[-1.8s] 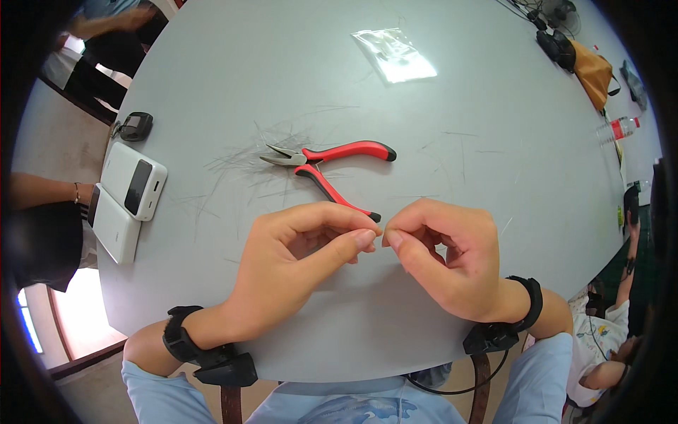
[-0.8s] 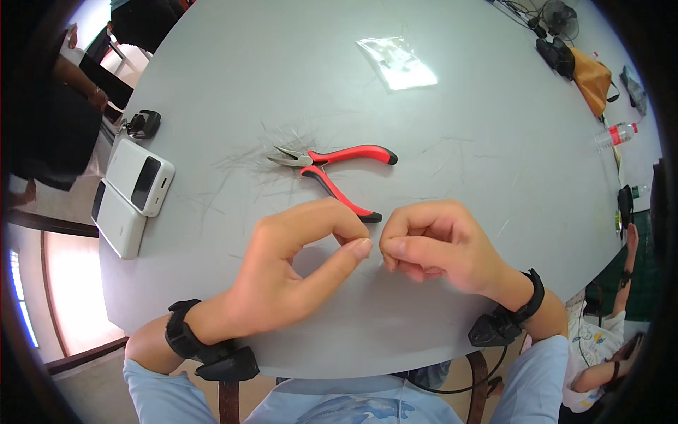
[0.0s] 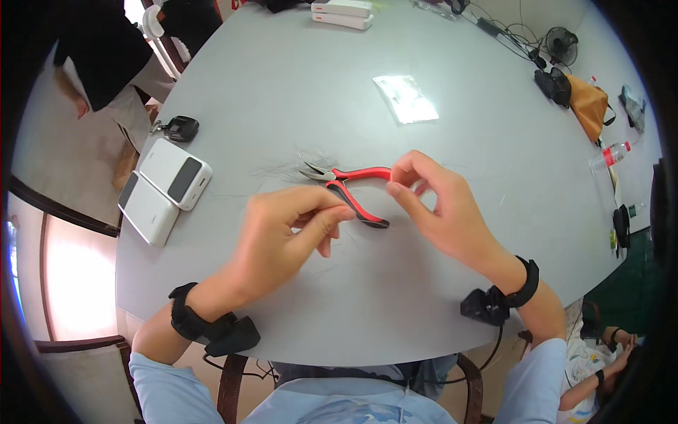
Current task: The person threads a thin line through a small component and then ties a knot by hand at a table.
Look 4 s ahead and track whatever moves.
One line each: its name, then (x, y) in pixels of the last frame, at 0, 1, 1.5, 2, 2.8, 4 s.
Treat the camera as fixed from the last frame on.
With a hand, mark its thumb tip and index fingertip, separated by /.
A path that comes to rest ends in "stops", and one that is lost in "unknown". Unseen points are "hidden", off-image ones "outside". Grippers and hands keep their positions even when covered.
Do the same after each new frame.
red and black pliers: (342, 179) (380, 219) (387, 223) (393, 204) (361, 190) (363, 199)
left hand: (342, 222)/(343, 222) (331, 227)/(332, 242) (336, 231)/(334, 249) (324, 233)/(322, 252) (297, 240)/(303, 259) (341, 243)/(340, 261)
right hand: (389, 200)/(393, 203) (396, 238)/(415, 226) (398, 230)/(420, 232) (405, 203)/(424, 217) (367, 214)/(378, 200) (372, 241)/(370, 242)

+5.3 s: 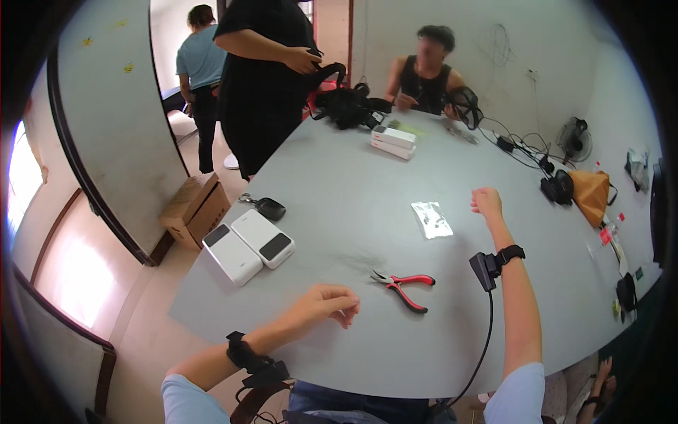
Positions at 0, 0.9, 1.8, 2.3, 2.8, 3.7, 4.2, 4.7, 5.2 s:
left hand: (354, 296)/(352, 310) (365, 299)/(363, 311) (426, 327)/(419, 310) (376, 299)/(372, 290) (333, 258)/(332, 263) (324, 248)/(330, 255) (318, 244)/(323, 253) (307, 238)/(312, 248) (314, 242)/(320, 249)
right hand: (471, 191)/(471, 196) (451, 203)/(451, 207) (359, 220)/(362, 224) (412, 224)/(416, 228) (459, 231)/(455, 237) (488, 250)/(482, 254) stops

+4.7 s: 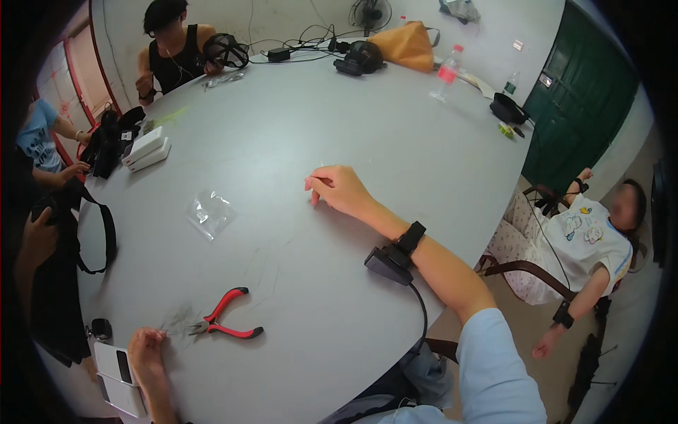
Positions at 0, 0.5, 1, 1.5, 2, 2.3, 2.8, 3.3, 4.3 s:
left hand: (138, 334)/(151, 337) (144, 333)/(155, 334) (186, 340)/(186, 335) (259, 346)/(249, 321) (257, 340)/(248, 320) (255, 340)/(247, 327) (246, 344)/(240, 328) stops
right hand: (311, 181)/(310, 190) (316, 181)/(315, 187) (298, 236)/(297, 230) (320, 204)/(323, 200) (321, 204)/(323, 203) (334, 201)/(338, 192) (362, 192)/(363, 193) (340, 192)/(350, 192) (337, 198)/(349, 196)

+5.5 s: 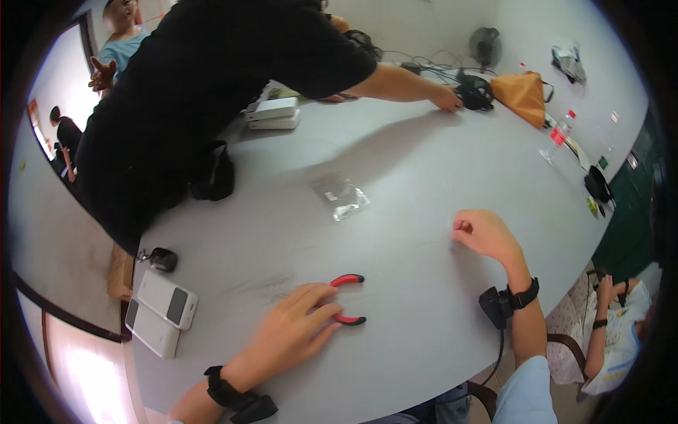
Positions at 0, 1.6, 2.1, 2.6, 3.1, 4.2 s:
left hand: (335, 325)/(337, 309) (352, 320)/(347, 307) (352, 322)/(349, 309) (315, 316)/(310, 307) (311, 310)/(308, 301) (319, 297)/(313, 268)
right hand: (459, 234)/(460, 227) (460, 227)/(462, 216) (465, 216)/(466, 210) (476, 184)/(472, 184) (477, 177)/(477, 177) (448, 214)/(443, 200)

